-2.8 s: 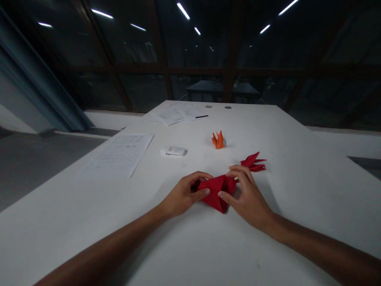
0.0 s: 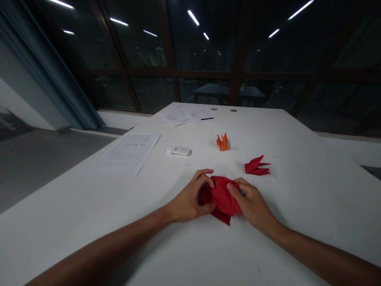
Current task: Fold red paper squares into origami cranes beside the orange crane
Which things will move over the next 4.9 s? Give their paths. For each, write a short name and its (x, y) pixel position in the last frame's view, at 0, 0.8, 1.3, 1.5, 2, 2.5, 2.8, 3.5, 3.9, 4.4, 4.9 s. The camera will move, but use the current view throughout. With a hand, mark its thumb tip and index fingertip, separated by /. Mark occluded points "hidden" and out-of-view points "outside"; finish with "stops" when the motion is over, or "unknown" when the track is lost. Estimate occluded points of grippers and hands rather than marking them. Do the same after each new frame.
partly folded red origami paper: (220, 197) (220, 195) (219, 194) (221, 198) (224, 192) (230, 194) (226, 194) (225, 198) (227, 193) (230, 194) (230, 198)
left hand: (212, 208)/(214, 190) (210, 197)/(217, 180) (210, 185)/(210, 181) (212, 188)/(211, 182) (217, 179)/(218, 177) (222, 178)/(221, 179) (227, 172)/(222, 177) (229, 181)/(239, 164) (228, 174)/(229, 152) (227, 173)/(229, 153) (236, 171)/(234, 157)
right hand: (228, 183)/(227, 195) (230, 181)/(229, 196) (230, 193)/(228, 185) (233, 194)/(227, 187) (236, 190)/(231, 185) (236, 187)/(241, 190) (236, 188)/(238, 187) (235, 187)/(232, 182) (241, 178)/(231, 182) (243, 174)/(232, 177) (234, 184)/(233, 180)

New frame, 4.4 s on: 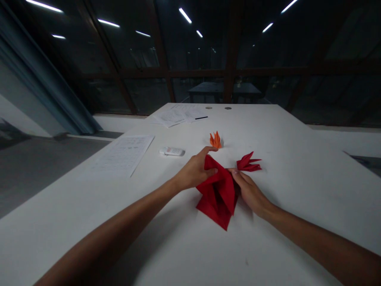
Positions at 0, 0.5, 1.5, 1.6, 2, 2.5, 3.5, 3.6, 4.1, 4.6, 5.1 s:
partly folded red origami paper: (218, 191) (218, 196) (219, 194) (219, 193) (219, 194) (218, 197) (218, 201) (219, 203) (219, 200) (220, 185) (218, 192)
left hand: (216, 171)/(217, 151) (222, 168)/(222, 155) (212, 169)/(216, 175) (208, 174)/(214, 172) (211, 195)/(214, 185) (218, 197)/(217, 185) (211, 201)/(224, 178) (211, 203)/(224, 179) (211, 201)/(214, 187) (218, 186)/(214, 182) (199, 174)/(210, 173)
right hand: (230, 171)/(220, 175) (223, 182)/(222, 178) (226, 184)/(224, 181) (226, 183)/(225, 180) (226, 182)/(225, 180) (226, 188)/(223, 181) (226, 194)/(221, 181) (226, 193)/(221, 181) (223, 191)/(224, 175) (223, 187)/(225, 181) (225, 200)/(219, 199)

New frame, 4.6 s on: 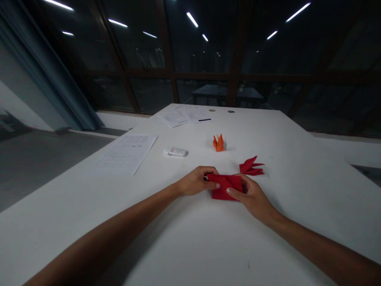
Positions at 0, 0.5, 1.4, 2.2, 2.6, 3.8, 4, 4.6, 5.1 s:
partly folded red origami paper: (224, 187) (221, 194) (219, 194) (218, 202) (214, 204) (215, 204) (216, 205) (216, 203) (213, 199)
left hand: (222, 187)/(218, 184) (203, 175)/(214, 175) (212, 195)/(210, 195) (210, 196)/(217, 195) (204, 194)/(216, 198) (214, 212)/(217, 194) (215, 215)/(214, 192) (213, 201)/(212, 194) (209, 182)/(207, 188)
right hand: (227, 189)/(229, 183) (229, 202)/(223, 201) (227, 199)/(221, 191) (230, 190)/(226, 185) (234, 209)/(218, 202) (222, 204)/(219, 198) (232, 205)/(220, 197) (227, 193)/(225, 194) (223, 193)/(221, 187)

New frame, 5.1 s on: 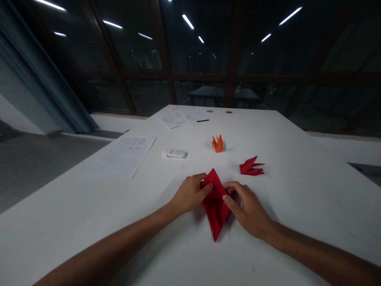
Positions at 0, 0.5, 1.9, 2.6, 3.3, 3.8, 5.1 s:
left hand: (211, 185)/(208, 190) (211, 175)/(216, 188) (220, 202)/(220, 191) (217, 190)/(219, 190) (211, 190)/(212, 180) (211, 189)/(203, 191) (216, 178)/(218, 184)
right hand: (225, 195)/(223, 189) (226, 196)/(222, 182) (227, 193)/(224, 187) (227, 193)/(224, 188) (228, 191)/(229, 183) (226, 196)/(224, 187) (226, 195)/(223, 187)

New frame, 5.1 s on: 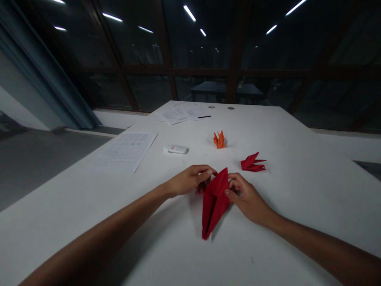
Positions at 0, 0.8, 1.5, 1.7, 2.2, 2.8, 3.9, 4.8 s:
partly folded red origami paper: (216, 200) (219, 208) (216, 208) (217, 209) (219, 195) (219, 179) (221, 179) (222, 187)
left hand: (216, 173)/(218, 179) (213, 200)/(215, 194) (212, 215)/(219, 188) (212, 216)/(217, 179) (214, 190)/(213, 187) (212, 175)/(209, 174) (212, 180)/(211, 178) (212, 182)/(210, 179)
right hand: (226, 190)/(223, 182) (226, 195)/(225, 194) (223, 201)/(221, 190) (224, 200)/(222, 195) (222, 193)/(219, 189) (222, 188)/(222, 186) (241, 175)/(232, 174) (230, 186)/(227, 182)

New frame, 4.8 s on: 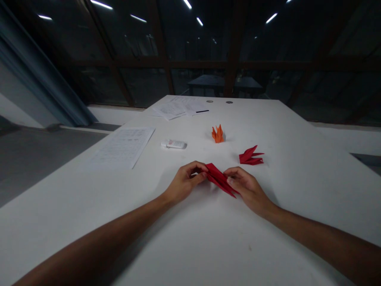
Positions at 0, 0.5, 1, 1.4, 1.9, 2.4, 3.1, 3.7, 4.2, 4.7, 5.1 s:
partly folded red origami paper: (220, 180) (211, 188) (220, 183) (219, 186) (220, 188) (221, 185) (216, 185) (210, 183) (209, 183) (212, 181) (211, 190)
left hand: (209, 175)/(207, 173) (210, 178)/(206, 170) (208, 172)/(208, 159) (217, 190)/(214, 167) (215, 195)/(215, 168) (217, 206)/(220, 172) (215, 178)/(212, 170) (205, 181)/(200, 179) (205, 171)/(204, 168) (208, 178)/(196, 150) (209, 187)/(207, 154)
right hand: (228, 178)/(224, 175) (224, 186)/(218, 174) (226, 179)/(222, 165) (223, 181)/(222, 172) (225, 182)/(225, 174) (225, 177)/(223, 181) (220, 186)/(219, 182) (234, 192)/(227, 186) (222, 188)/(223, 178) (226, 181)/(224, 180) (226, 191)/(216, 184)

